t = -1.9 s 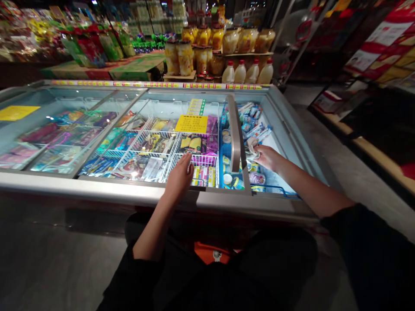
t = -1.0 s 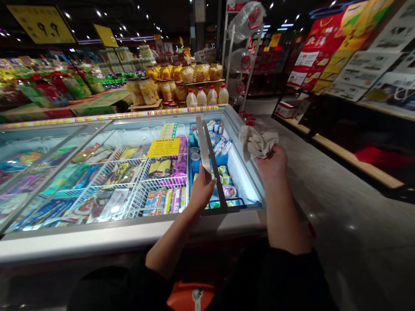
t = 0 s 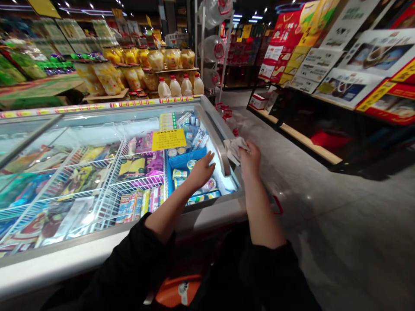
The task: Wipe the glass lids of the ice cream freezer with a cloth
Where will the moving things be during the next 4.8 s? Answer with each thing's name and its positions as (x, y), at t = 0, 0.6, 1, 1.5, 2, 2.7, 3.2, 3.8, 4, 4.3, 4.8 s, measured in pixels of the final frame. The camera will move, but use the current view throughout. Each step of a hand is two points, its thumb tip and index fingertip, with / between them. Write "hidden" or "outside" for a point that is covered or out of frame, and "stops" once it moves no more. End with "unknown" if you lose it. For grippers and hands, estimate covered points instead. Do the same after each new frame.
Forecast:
light gray cleaning cloth: (235, 149) (216, 191) (214, 187) (220, 183) (203, 189) (199, 189) (210, 189) (222, 189) (212, 187) (231, 187) (215, 182)
left hand: (212, 164)/(215, 153) (197, 199)/(205, 185) (191, 202)/(195, 188) (190, 200)/(191, 184) (188, 203)/(189, 184) (190, 203)/(194, 186) stops
right hand: (241, 153)/(238, 146) (221, 196)/(208, 183) (214, 199)/(209, 186) (219, 190)/(213, 185) (208, 199)/(200, 190) (206, 203)/(198, 193) (215, 201)/(207, 194) (225, 195)/(216, 189) (219, 198)/(211, 191) (231, 191)/(223, 184) (219, 193)/(211, 186)

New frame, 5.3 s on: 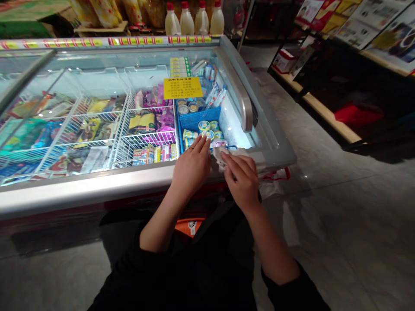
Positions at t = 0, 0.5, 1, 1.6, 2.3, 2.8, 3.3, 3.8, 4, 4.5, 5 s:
light gray cleaning cloth: (222, 155) (218, 161) (244, 160) (274, 151) (269, 133) (262, 128) (261, 120) (261, 117) (257, 107) (253, 103) (252, 102)
left hand: (207, 153)/(213, 140) (207, 153)/(214, 140) (211, 154)/(220, 141) (259, 154)/(266, 142) (256, 157)/(263, 147) (249, 115)/(258, 103) (245, 111)/(251, 91) (239, 107)/(249, 92) (238, 108)/(249, 92) (232, 110)/(246, 91) (231, 111)/(243, 86)
right hand: (230, 165)/(218, 152) (228, 175)/(215, 168) (240, 173)/(231, 162) (275, 162)/(266, 150) (272, 140)/(264, 126) (265, 135)/(256, 121) (261, 123)/(256, 107) (262, 117)/(256, 103) (257, 109)/(251, 95) (253, 105)/(249, 91) (252, 104)/(247, 91)

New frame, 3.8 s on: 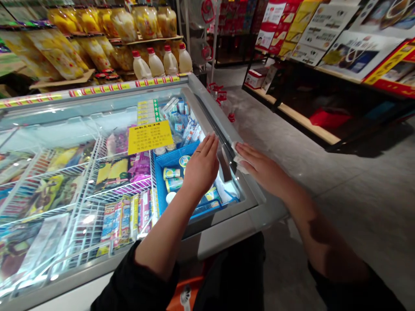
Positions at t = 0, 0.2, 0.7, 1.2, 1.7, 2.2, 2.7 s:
light gray cleaning cloth: (240, 160) (233, 147) (229, 142) (228, 141) (227, 141) (218, 124) (212, 113)
left hand: (213, 155)/(221, 138) (212, 157)/(221, 138) (207, 158)/(217, 137) (206, 158)/(213, 133) (203, 141)/(214, 124) (199, 146)/(214, 123) (198, 145)/(212, 125)
right hand: (240, 161)/(231, 145) (234, 151)/(225, 135) (229, 145)/(222, 130) (228, 143)/(221, 130) (227, 140)/(220, 127) (219, 129)/(214, 118) (212, 118)/(210, 108)

